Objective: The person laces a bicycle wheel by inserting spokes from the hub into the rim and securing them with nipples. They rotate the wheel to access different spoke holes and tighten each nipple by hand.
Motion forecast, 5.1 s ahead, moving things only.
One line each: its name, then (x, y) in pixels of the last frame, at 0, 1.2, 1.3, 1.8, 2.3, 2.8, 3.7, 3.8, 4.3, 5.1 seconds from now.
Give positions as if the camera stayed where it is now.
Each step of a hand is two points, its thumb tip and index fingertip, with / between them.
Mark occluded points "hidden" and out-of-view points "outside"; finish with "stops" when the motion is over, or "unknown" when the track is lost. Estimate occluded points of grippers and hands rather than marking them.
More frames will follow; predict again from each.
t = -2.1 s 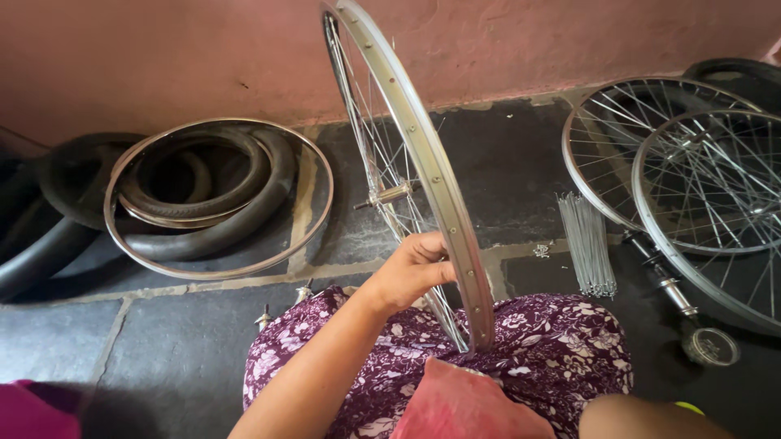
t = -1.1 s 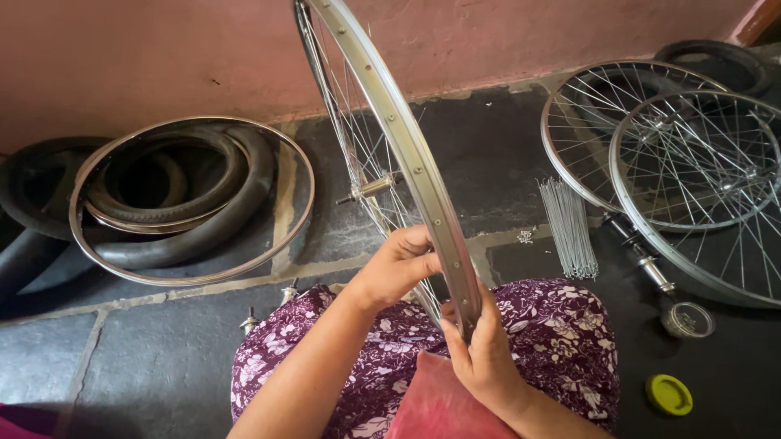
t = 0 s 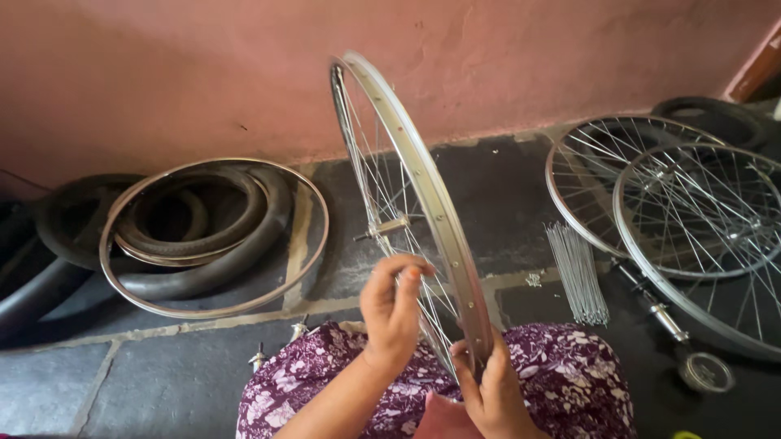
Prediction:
partly laced silver bicycle wheel: (405, 222) (369, 210) (369, 206) (385, 198) (380, 193) (380, 193) (387, 184) (390, 180) (390, 181) (365, 207)
left hand: (423, 263)/(429, 256) (343, 179)/(327, 138) (320, 176)/(317, 128) (337, 152)/(348, 116) (332, 152)/(344, 119) (335, 155)/(344, 123) (363, 154)/(349, 119) (362, 159)/(349, 122) (354, 173)/(344, 129) (345, 258)/(326, 208)
right hand: (458, 361)/(478, 320) (393, 417)/(384, 363) (400, 393)/(390, 352) (451, 202)/(449, 206) (438, 168)/(436, 166) (427, 166)/(428, 160) (373, 209)/(347, 177) (372, 204)/(354, 176) (380, 188)/(384, 186) (360, 230)/(359, 225)

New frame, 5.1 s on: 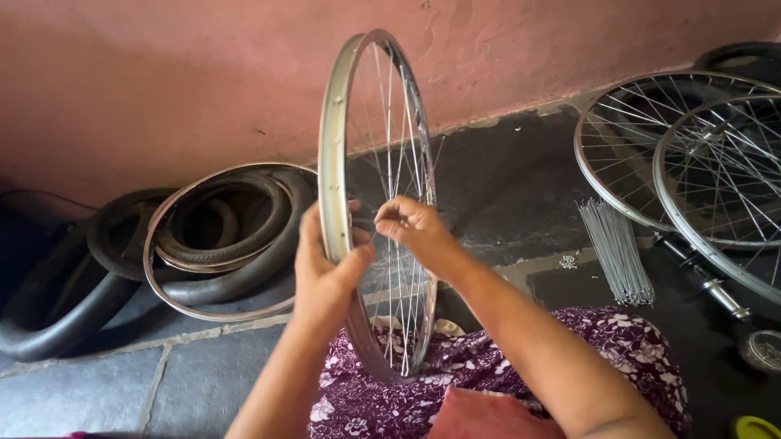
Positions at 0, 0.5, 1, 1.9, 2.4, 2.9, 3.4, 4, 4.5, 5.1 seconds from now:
partly laced silver bicycle wheel: (381, 205) (386, 212) (384, 195) (409, 192) (422, 203) (436, 205) (433, 212) stops
left hand: (365, 257)/(343, 209) (348, 338)/(315, 275) (340, 305)/(307, 235) (374, 286)/(377, 265) (486, 285)/(474, 270) (485, 294)/(497, 285) (477, 291)/(488, 291) (480, 289)/(490, 291) (484, 287)/(492, 285) (486, 287)/(493, 287)
right hand: (380, 226)/(378, 222) (421, 253)/(421, 242) (601, 273)/(600, 270) (537, 272)/(535, 255) (461, 398)/(455, 388) (482, 402)/(478, 393) (482, 405)/(479, 396) (541, 346)/(537, 330) (506, 302)/(498, 287) (507, 302)/(498, 286)

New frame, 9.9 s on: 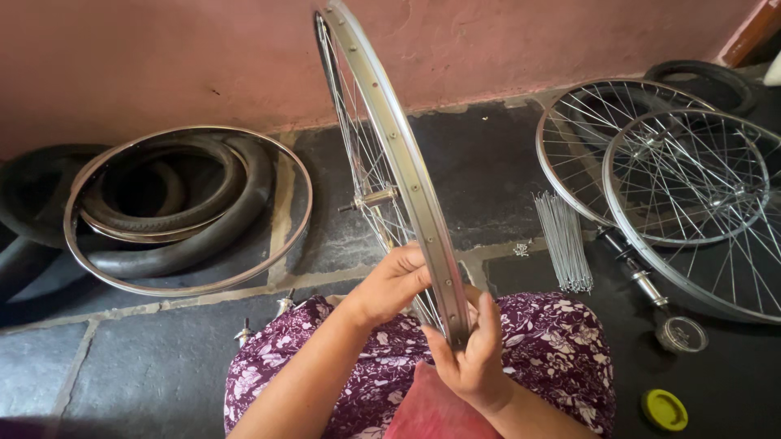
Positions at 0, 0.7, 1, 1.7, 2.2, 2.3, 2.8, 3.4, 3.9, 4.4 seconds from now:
partly laced silver bicycle wheel: (392, 190) (395, 190) (395, 187) (397, 188) (397, 188) (396, 187) (394, 187) (381, 183) (374, 177) (363, 169)
left hand: (439, 274)/(453, 277) (444, 278)/(457, 274) (440, 281)/(452, 270) (444, 276)/(458, 281) (444, 280)/(459, 279) (443, 282)/(456, 275) (442, 275)/(456, 280) (409, 266)/(388, 240) (314, 276)/(307, 240) (296, 267)/(282, 235)
right hand: (431, 327)/(484, 294) (435, 327)/(479, 287) (434, 328)/(478, 287) (435, 330)/(476, 290) (435, 331)/(474, 289) (434, 330)/(473, 288) (433, 328)/(465, 284) (402, 353)/(407, 288) (543, 267)/(549, 259) (550, 273)/(565, 264)

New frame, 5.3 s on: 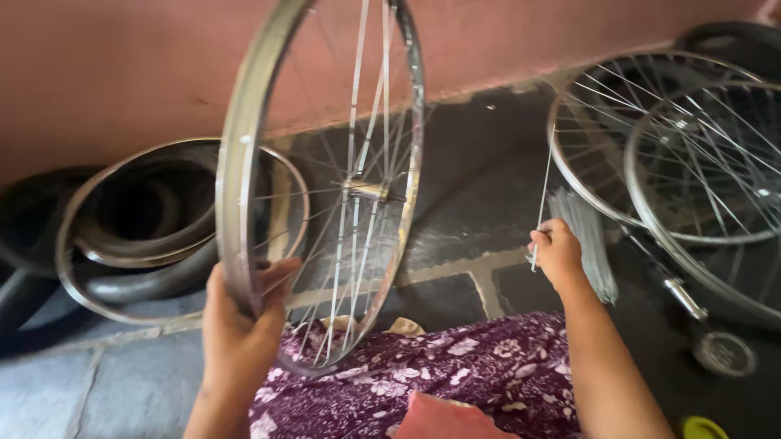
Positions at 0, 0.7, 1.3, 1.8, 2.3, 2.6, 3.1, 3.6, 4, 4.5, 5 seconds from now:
single steel spoke: (543, 201) (462, 178) (446, 201) (406, 188) (430, 215) (427, 219) (424, 218) (419, 219) (418, 219) (466, 188) (432, 229)
left hand: (276, 293)/(258, 264) (228, 277)/(209, 237) (219, 275)/(199, 233) (213, 281)/(192, 235) (216, 281)/(196, 236) (215, 280)/(195, 235) (216, 282)/(191, 241) (217, 281)/(189, 244) (217, 282)/(188, 245) (215, 288)/(190, 242) (254, 275)/(231, 241)
right hand: (535, 229)/(540, 228) (484, 229)/(487, 223) (476, 237)/(473, 233) (466, 243)/(460, 232) (482, 251)/(478, 241) (480, 253)/(475, 242) (474, 251)/(470, 241) (467, 250)/(463, 242) (461, 250)/(459, 243) (495, 230)/(491, 213) (481, 276)/(476, 254)

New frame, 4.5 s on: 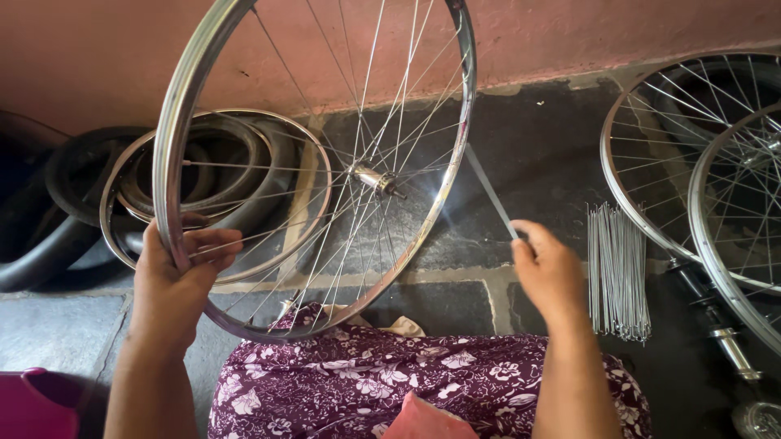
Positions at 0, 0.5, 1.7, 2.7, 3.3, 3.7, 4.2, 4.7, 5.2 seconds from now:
partly laced silver bicycle wheel: (348, 172) (362, 170) (370, 167) (373, 165) (378, 165) (378, 166) (390, 168) (403, 171) (405, 170)
single steel spoke: (491, 193) (439, 236) (309, 353) (307, 347) (325, 367) (333, 327) (341, 319) (333, 358) (342, 328)
left hand: (214, 265)/(193, 217) (248, 259)/(229, 222) (264, 234)/(243, 200) (267, 229)/(245, 200) (275, 237)/(246, 204) (276, 237)/(245, 199) (285, 240)/(256, 199) (293, 242)/(262, 196) (296, 244)/(265, 196)
right hand: (516, 243)/(514, 223) (484, 295)/(483, 270) (368, 344)/(333, 338) (361, 356)/(337, 346) (381, 357)/(349, 356) (392, 334)/(370, 327) (398, 324)/(381, 318) (392, 342)/(370, 340) (396, 328)/(379, 322)

